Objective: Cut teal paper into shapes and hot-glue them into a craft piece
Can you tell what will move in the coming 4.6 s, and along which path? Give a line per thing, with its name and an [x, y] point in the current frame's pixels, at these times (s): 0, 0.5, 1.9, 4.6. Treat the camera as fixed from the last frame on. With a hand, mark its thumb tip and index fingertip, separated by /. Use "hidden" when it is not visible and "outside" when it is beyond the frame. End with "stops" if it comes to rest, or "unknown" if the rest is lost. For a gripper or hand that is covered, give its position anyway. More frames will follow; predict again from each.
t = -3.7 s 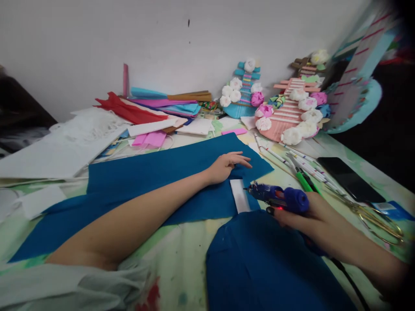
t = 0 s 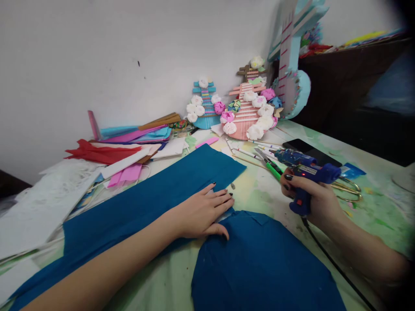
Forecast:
blue hot glue gun: [307, 175] [304, 176] [307, 174] [251, 192]
left hand: [232, 239]/[238, 204] [214, 263]/[227, 214] [217, 214]/[243, 209] outside/[128, 300]
right hand: [287, 177]/[288, 177] [283, 178]/[285, 177] [286, 178]/[285, 175] [235, 210]/[239, 211]

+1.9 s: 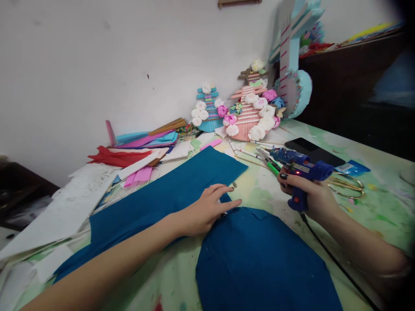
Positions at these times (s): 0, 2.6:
blue hot glue gun: [301, 171] [246, 188]
left hand: [219, 209]/[242, 205] [124, 292]/[144, 274]
right hand: [281, 175]/[281, 172] [233, 203]/[237, 205]

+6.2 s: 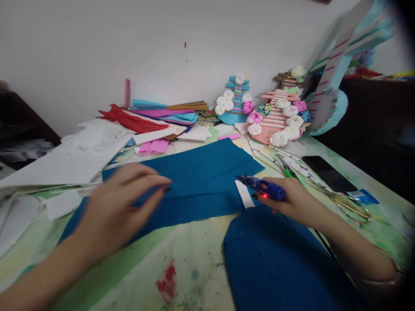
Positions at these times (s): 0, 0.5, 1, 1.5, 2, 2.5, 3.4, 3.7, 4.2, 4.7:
blue hot glue gun: [265, 188] [278, 194] [278, 192] [270, 192] [266, 190] [265, 192] [270, 198] [274, 204] [283, 213] [283, 214]
left hand: [158, 192]/[165, 187] [270, 189]/[278, 193] [273, 189]/[274, 189] [264, 187]/[258, 186] [260, 185]/[253, 184] [261, 187]/[251, 184] [264, 195]/[253, 190] [267, 200]/[256, 195] [273, 209]/[259, 207] [273, 210]/[262, 207]
right hand: [258, 199]/[266, 202] [261, 200]/[265, 203] [262, 200]/[267, 203] [259, 203]/[267, 206] [256, 201]/[263, 204] [255, 203]/[264, 207] [260, 209]/[270, 214] [263, 215]/[273, 223] [271, 222]/[279, 234] [270, 224]/[278, 233]

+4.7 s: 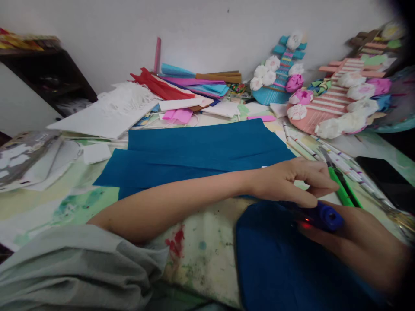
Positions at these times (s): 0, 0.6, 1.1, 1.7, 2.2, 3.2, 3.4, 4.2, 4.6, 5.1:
blue hot glue gun: [320, 216] [308, 185] [299, 182] [297, 180] [298, 182] [306, 190] [309, 197] [320, 213] [349, 213] [331, 179]
left hand: [317, 208]/[301, 200] [302, 177]/[294, 176] [292, 173]/[285, 173] [289, 171]/[281, 170] [289, 173]/[282, 172] [300, 183]/[286, 179] [307, 187]/[291, 182] [313, 199]/[298, 199] [332, 198]/[336, 204] [288, 148]/[276, 151]
right hand: [299, 222]/[305, 235] [287, 195]/[299, 203] [280, 191]/[292, 198] [277, 188]/[288, 195] [277, 190]/[289, 197] [285, 203]/[303, 211] [288, 209]/[310, 219] [297, 223]/[316, 239] [311, 216]/[343, 241] [308, 187]/[308, 191]

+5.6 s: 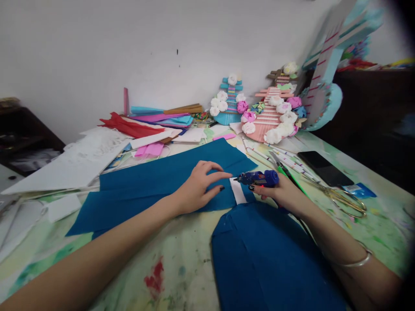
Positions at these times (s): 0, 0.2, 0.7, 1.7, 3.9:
blue hot glue gun: [261, 180] [268, 183] [271, 177] [269, 183] [279, 190]
left hand: [222, 187]/[232, 178] [254, 181]/[263, 173] [251, 166]/[266, 176] [260, 178]/[247, 183] [263, 183]/[264, 184]
right hand: [251, 188]/[255, 190] [253, 193]/[261, 195] [259, 187]/[262, 188] [257, 195]/[262, 197] [264, 198]/[267, 200]

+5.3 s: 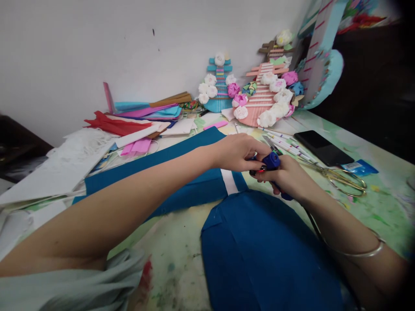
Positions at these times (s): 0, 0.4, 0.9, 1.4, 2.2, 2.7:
blue hot glue gun: [270, 162] [272, 166] [281, 174] [276, 164] [261, 163] [251, 165]
left hand: [259, 167]/[255, 168] [263, 172]/[258, 173] [274, 184]/[263, 184] [273, 172]/[261, 173] [259, 168]/[250, 173] [248, 170]/[238, 175]
right hand: [254, 176]/[257, 175] [259, 181]/[264, 183] [267, 190]/[277, 194] [260, 177]/[265, 180] [247, 175]/[257, 179] [238, 176]/[247, 179]

